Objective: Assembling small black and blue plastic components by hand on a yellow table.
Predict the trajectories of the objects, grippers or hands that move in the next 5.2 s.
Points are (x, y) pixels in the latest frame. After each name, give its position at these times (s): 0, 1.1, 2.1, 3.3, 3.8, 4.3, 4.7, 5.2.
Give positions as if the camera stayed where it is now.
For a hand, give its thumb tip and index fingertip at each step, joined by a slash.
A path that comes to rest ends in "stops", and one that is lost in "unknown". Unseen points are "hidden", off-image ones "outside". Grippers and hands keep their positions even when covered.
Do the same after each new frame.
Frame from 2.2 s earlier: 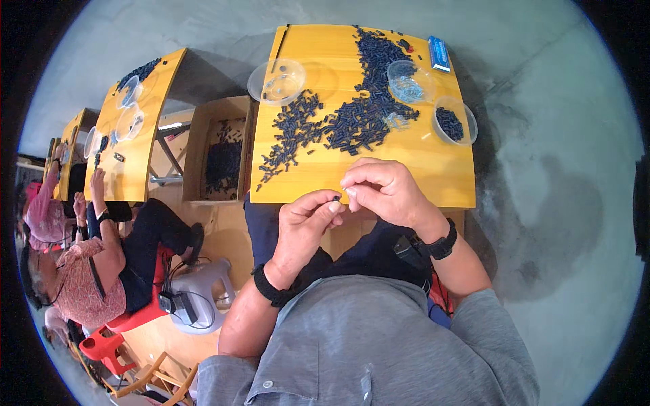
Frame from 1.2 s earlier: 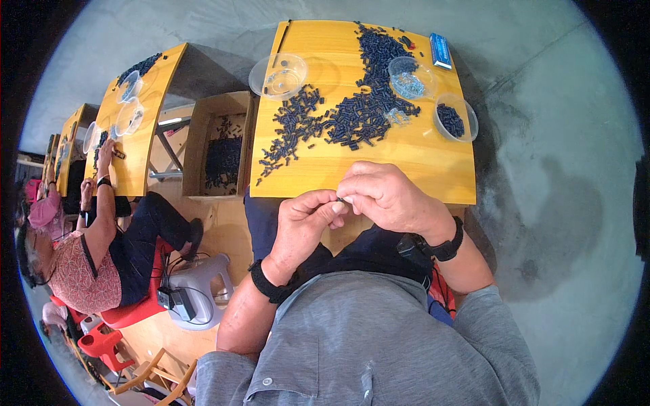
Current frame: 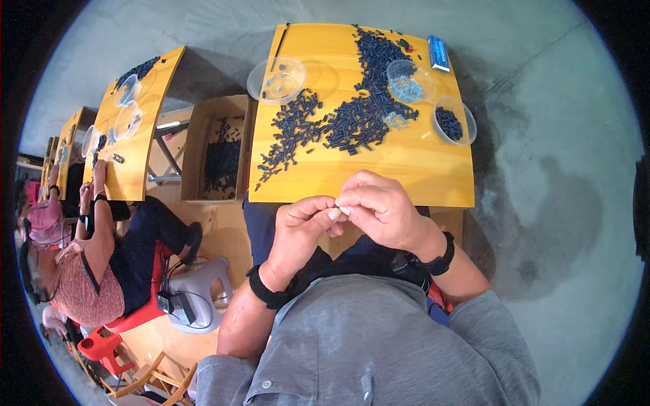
small black plastic plug: hidden hidden hidden hidden hidden (383, 147) (378, 146) (338, 191)
right hand: (349, 208)/(342, 207) (384, 155)/(383, 155) (376, 152)/(376, 153) (379, 143)/(374, 140) (392, 143)/(387, 139) (388, 151)/(389, 149) (382, 148)/(382, 149) (346, 184)/(339, 187)

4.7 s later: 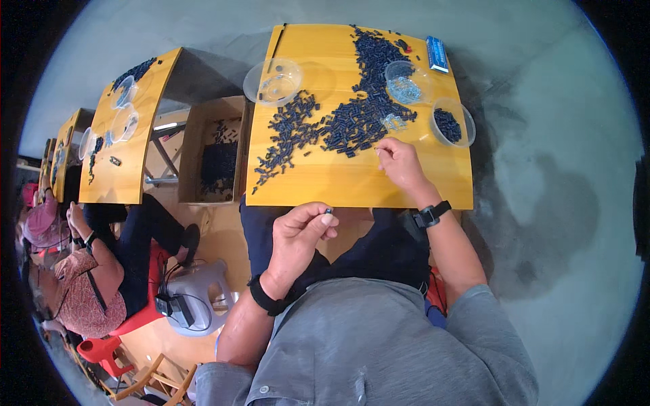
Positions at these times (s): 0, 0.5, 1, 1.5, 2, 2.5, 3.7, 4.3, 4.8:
small black plastic plug: (376, 148) (335, 196) (331, 208) (332, 211) (335, 215) (336, 216) (330, 201) stops
right hand: (379, 151)/(379, 151) (343, 189)/(336, 193) (336, 195)/(332, 203) (338, 202)/(336, 210) (341, 207)/(340, 213) (341, 210)/(340, 214) (334, 195)/(330, 196) (335, 191)/(333, 199) (333, 196)/(333, 204)

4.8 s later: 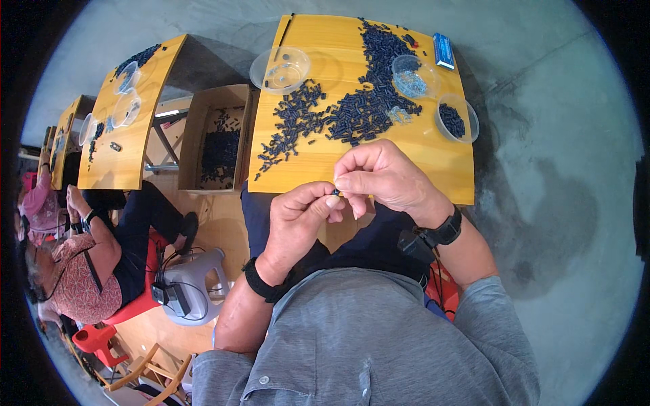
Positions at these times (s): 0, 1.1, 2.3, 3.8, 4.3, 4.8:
small black plastic housing: (335, 193) (340, 189) (346, 192) (333, 201) (364, 176) hidden
left hand: (333, 200)/(338, 192) (338, 190)/(348, 192) (344, 200)/(348, 192) (331, 208)/(338, 205) (330, 213)/(330, 196) (326, 216)/(326, 209)
right hand: (340, 180)/(340, 189) (344, 172)/(340, 184) (350, 165)/(353, 214) (342, 175)/(340, 219) (369, 165)/(364, 189) (448, 114)/(451, 121)

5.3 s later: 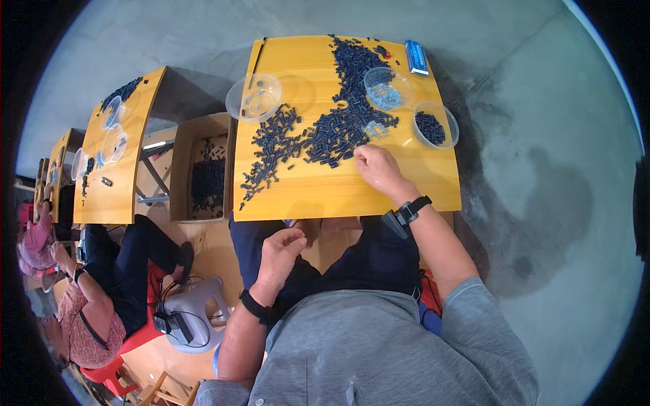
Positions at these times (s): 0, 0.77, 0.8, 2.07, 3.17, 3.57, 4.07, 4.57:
small black plastic housing: hidden (351, 157) (351, 157) hidden (310, 229) (312, 230) (311, 215) (313, 191)
left hand: (303, 240)/(305, 235) (306, 237)/(307, 233) (306, 236)/(307, 232) (312, 216)/(320, 219) (310, 233)/(315, 234) (310, 233)/(315, 233) (310, 220)/(315, 218) (312, 194)/(319, 192)
right hand: (359, 161)/(358, 157) (354, 158)/(356, 157) (355, 159)/(356, 158) (313, 211)/(312, 209) (386, 143)/(387, 144) (382, 139)/(385, 140) (381, 150)/(379, 154) (332, 195)/(334, 196)

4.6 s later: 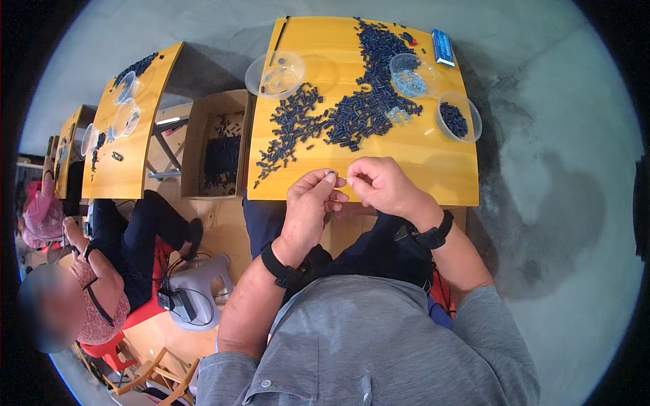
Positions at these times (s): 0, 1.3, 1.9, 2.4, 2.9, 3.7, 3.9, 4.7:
small black plastic housing: (332, 174) (332, 185) (334, 193) (334, 197) (330, 197) (320, 191) (321, 193) hidden
tiny light blue insert: hidden (340, 179) (335, 192) (335, 197) hidden hidden hidden hidden
left hand: (330, 176)/(338, 175) (329, 191)/(334, 183) (331, 199)/(337, 194) (331, 201)/(337, 198) (328, 203)/(333, 196) (318, 195)/(326, 192) stops
right hand: (352, 179)/(353, 180) (350, 180)/(349, 179) (344, 190)/(340, 186) (345, 197)/(347, 196) (340, 202)/(339, 199) (331, 194)/(327, 189) (331, 198)/(326, 195) (335, 198)/(324, 191)

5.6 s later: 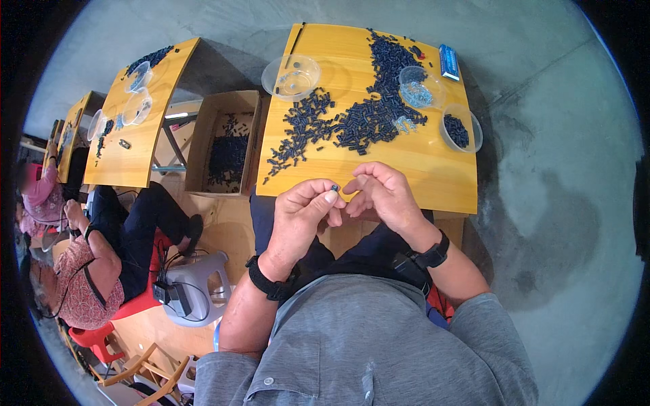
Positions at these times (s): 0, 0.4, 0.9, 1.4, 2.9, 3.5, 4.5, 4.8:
left hand: (330, 192)/(337, 190) (331, 197)/(337, 193) (334, 203)/(340, 197) (335, 207)/(343, 200) (333, 197)/(341, 194) (340, 200)/(347, 196) stops
right hand: (360, 176)/(352, 176) (367, 178)/(360, 176) (358, 188)/(346, 184) (355, 191)/(344, 191) (342, 192)/(337, 192) (352, 192)/(343, 191) (348, 184)/(342, 185) (349, 180)/(343, 184)

